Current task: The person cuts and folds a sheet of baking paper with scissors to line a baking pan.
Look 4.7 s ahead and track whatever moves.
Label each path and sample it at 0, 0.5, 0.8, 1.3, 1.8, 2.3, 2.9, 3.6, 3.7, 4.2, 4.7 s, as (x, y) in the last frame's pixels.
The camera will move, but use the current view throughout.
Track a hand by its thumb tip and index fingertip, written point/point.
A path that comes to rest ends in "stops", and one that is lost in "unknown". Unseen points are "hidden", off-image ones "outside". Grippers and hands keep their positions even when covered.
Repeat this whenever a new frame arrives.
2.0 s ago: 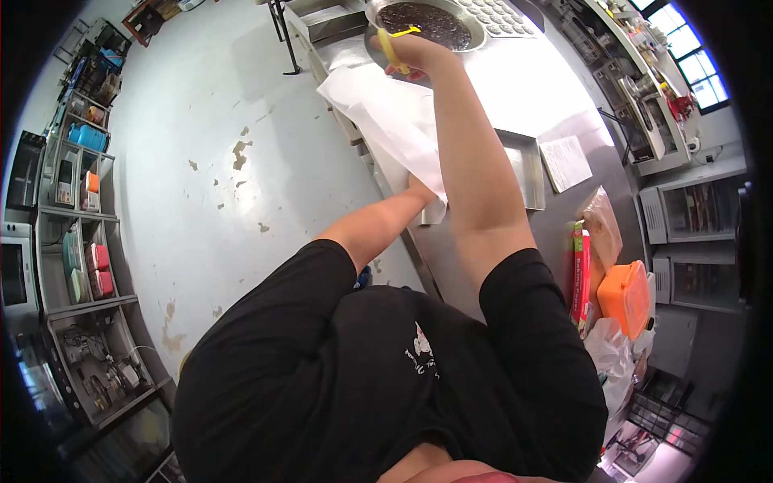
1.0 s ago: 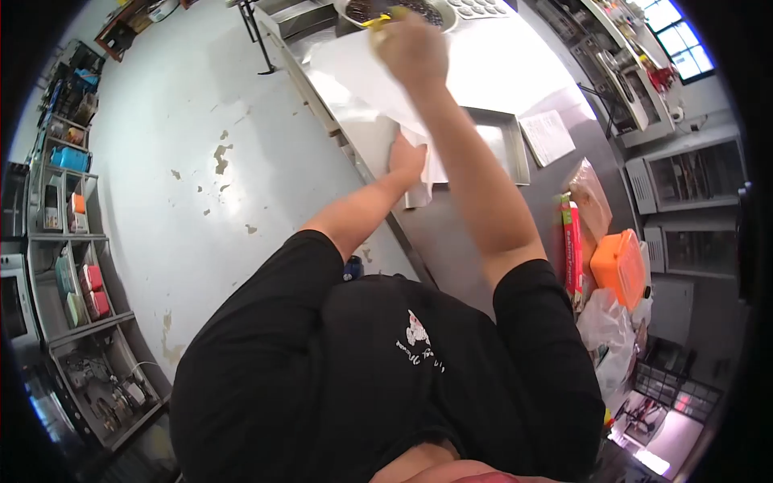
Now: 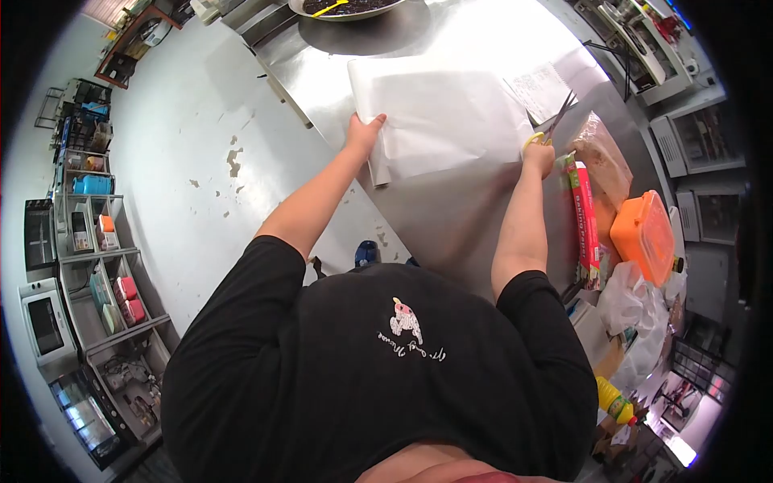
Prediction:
yellow-handled scissors: (551, 128) (546, 133) (547, 133) (544, 131) (542, 132) (541, 134) (541, 133) (479, 217) (446, 238) (377, 240) (364, 220)
white roll of baking paper: (367, 124) (354, 125) (347, 124) (349, 126) (346, 124) (338, 126) stops
white sheet of baking paper: (444, 118) (440, 121) (438, 121) (438, 119) (436, 120) (429, 119) (430, 119) (408, 94) (403, 96) (410, 105) (403, 103)
left hand: (384, 116)/(369, 115) (363, 122)/(355, 113) (361, 123)/(336, 107) (359, 122)/(338, 103) (349, 123)/(339, 104) (347, 128)/(330, 108) (347, 129)/(337, 111) (342, 126)/(336, 111) (342, 126)/(336, 112) (337, 127)/(331, 114) (336, 127)/(330, 113)

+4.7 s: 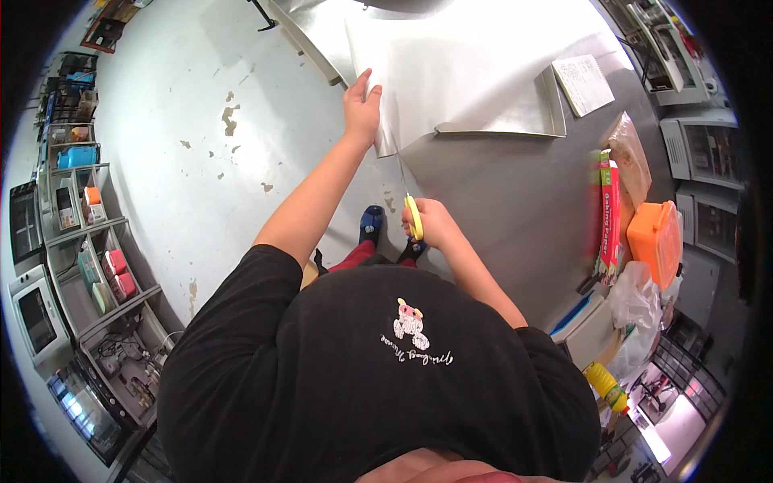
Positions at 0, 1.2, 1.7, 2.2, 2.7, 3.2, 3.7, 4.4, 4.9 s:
yellow-handled scissors: (408, 199) (432, 211) (541, 328) (652, 202) (659, 236) (613, 257) (630, 251) (594, 221) (608, 251)
white roll of baking paper: (372, 87) (378, 96) (540, 184) (538, 179) (584, 168) (497, 194) (508, 201) (542, 221) (494, 210)
white sheet of baking paper: (459, 72) (345, 45) (589, 158) (601, 137) (630, 189) (571, 209) (569, 208) (565, 222) (545, 210)
red baking paper box: (608, 217) (608, 217) (608, 217) (608, 217) (608, 217) (608, 217) (637, 216) (596, 192) (607, 218)
left hand: (378, 88)/(370, 71) (381, 70)/(374, 46) (582, 215)/(596, 206) (566, 199)/(577, 190) (563, 190)/(568, 177) (501, 210)/(510, 189) (503, 228)/(521, 210) (521, 243)/(536, 235) (495, 232)/(507, 199)
right hand: (401, 214)/(405, 222) (429, 231)/(434, 233) (530, 357)/(532, 348) (631, 213)/(649, 217) (648, 237)/(642, 240) (598, 261)/(600, 270) (625, 256)/(635, 264) (584, 232)/(598, 239) (587, 262)/(603, 262)

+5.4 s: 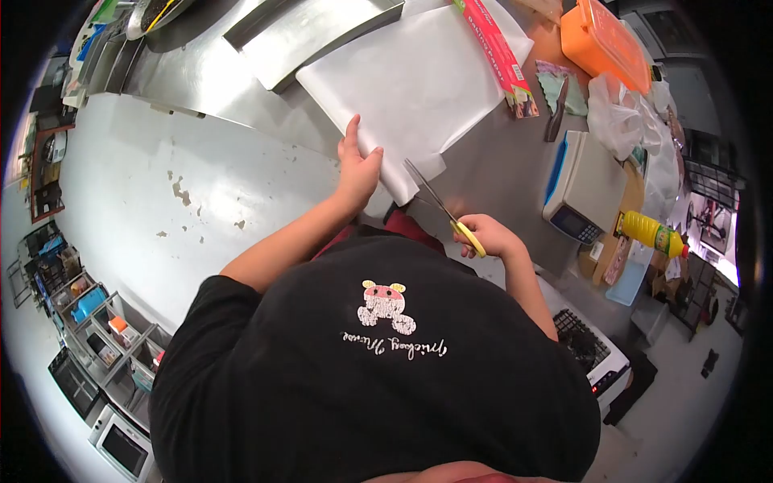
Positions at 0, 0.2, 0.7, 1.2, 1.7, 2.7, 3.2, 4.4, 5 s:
yellow-handled scissors: (449, 216) (452, 221) (434, 202) (425, 196) (412, 183) (385, 147) (480, 146) (507, 161) (507, 161)
white roll of baking paper: (356, 135) (359, 149) (388, 179) (365, 177) (367, 181) (351, 191) (389, 269) (534, 79) (534, 79)
white sheet of baking paper: (417, 91) (417, 91) (417, 91) (417, 91) (417, 91) (417, 91) (417, 91) (382, 57) outside
red baking paper box: (495, 51) (495, 51) (495, 51) (495, 51) (495, 51) (495, 51) (495, 51) (465, 22) (523, 37)
left hand: (377, 151)/(356, 118) (381, 159)/(355, 127) (390, 178)/(357, 153) (376, 173)/(343, 149) (384, 179)/(353, 153) (377, 195)/(345, 167) (373, 260)/(355, 184) (419, 108)/(429, 71) (297, 7)/outside
right hand: (455, 237)/(458, 241) (460, 242)/(463, 247) (453, 226)/(455, 232) (439, 221)/(443, 227) (420, 208)/(421, 210) (376, 136)/(375, 145) (509, 182)/(510, 159) (484, 94)/(508, 65) (497, 87)/(528, 64)

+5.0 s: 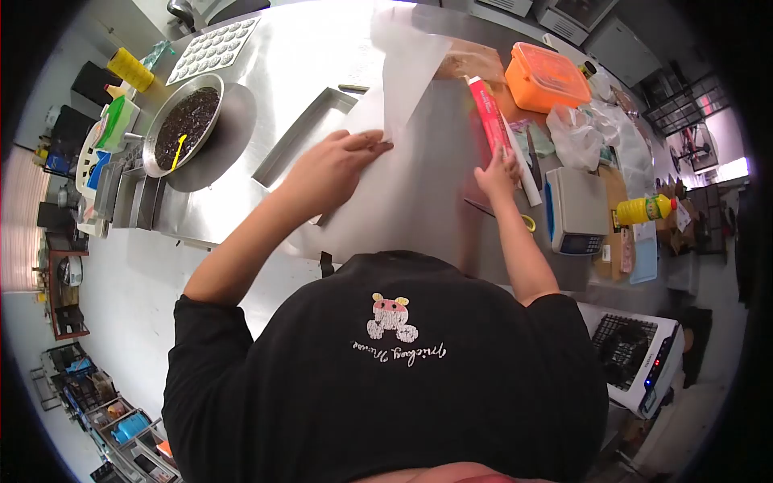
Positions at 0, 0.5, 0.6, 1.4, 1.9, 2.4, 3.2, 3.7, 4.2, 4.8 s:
white sheet of baking paper: (393, 103) (286, 51) (286, 65) (427, 116) (369, 168) (296, 157) (364, 191) (339, 187) (345, 176) (373, 151)
red baking paper box: (490, 123) (469, 134) stops
rectangular metal baking pan: (308, 142) (331, 151) (319, 141) (262, 126) stops
left hand: (353, 165)/(389, 149) (262, 125)/(288, 74) (259, 141)/(281, 93) (373, 84)/(368, 2) (312, 166)/(311, 135) (324, 149)/(318, 146) (341, 178)/(341, 163) (358, 165)/(350, 151) (350, 168)/(343, 152) (339, 170)/(337, 157)
right hand: (484, 169)/(500, 141) (359, 192)/(347, 175) (348, 184)/(330, 167) (549, 131)/(501, 95) (457, 197)/(462, 168) (380, 214)/(377, 157) (378, 172)/(388, 126) (364, 168)/(389, 125) (395, 153)/(422, 122) (425, 144)/(444, 118)

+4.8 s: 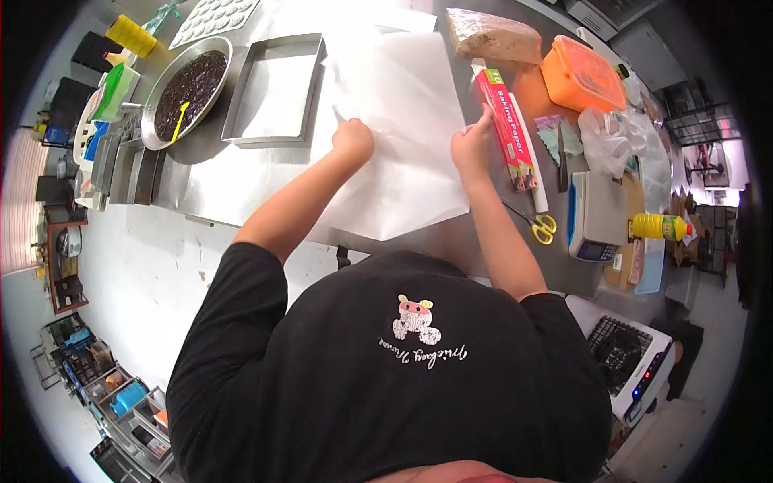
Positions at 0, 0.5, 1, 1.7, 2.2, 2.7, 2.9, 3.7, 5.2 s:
white sheet of baking paper: (401, 133) (402, 151) (396, 149) (391, 148) (388, 147) (386, 155) (385, 150) stops
left hand: (359, 149)/(358, 134) (345, 163)/(345, 138) (383, 238)/(386, 223) (397, 182)/(396, 182) (370, 217)/(380, 212) (345, 236)/(356, 227) (346, 229)/(352, 221) (354, 225)/(358, 208) (358, 238)/(334, 217)
right hand: (461, 133)/(484, 108) (466, 150)/(475, 127) (458, 151)/(449, 136) (420, 211)/(400, 191) (434, 197)/(407, 182) (434, 211)/(428, 198) (429, 195)/(427, 178) (427, 190)/(397, 177) (417, 199)/(397, 180)

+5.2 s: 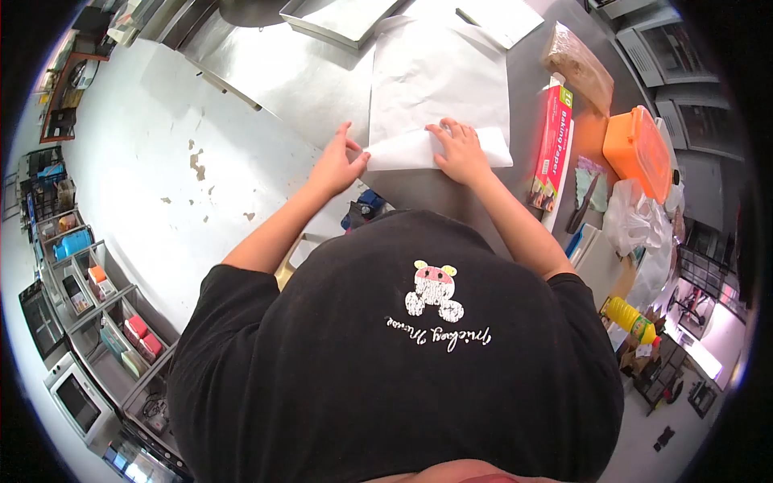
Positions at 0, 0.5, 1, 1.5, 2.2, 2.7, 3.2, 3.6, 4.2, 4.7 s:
left hand: (365, 161)/(352, 130) (427, 199)/(421, 162) (421, 196)/(417, 163) (411, 190)/(411, 158) (366, 136)/(380, 118) (382, 154)/(380, 116) (382, 154)/(380, 117) (381, 154)/(380, 116) (381, 165)/(379, 118) unknown
right hand: (439, 157)/(431, 129) (448, 153)/(445, 128) (404, 144)/(382, 126) (402, 135)/(394, 113) (421, 141)/(403, 131) (415, 143)/(392, 141) stops

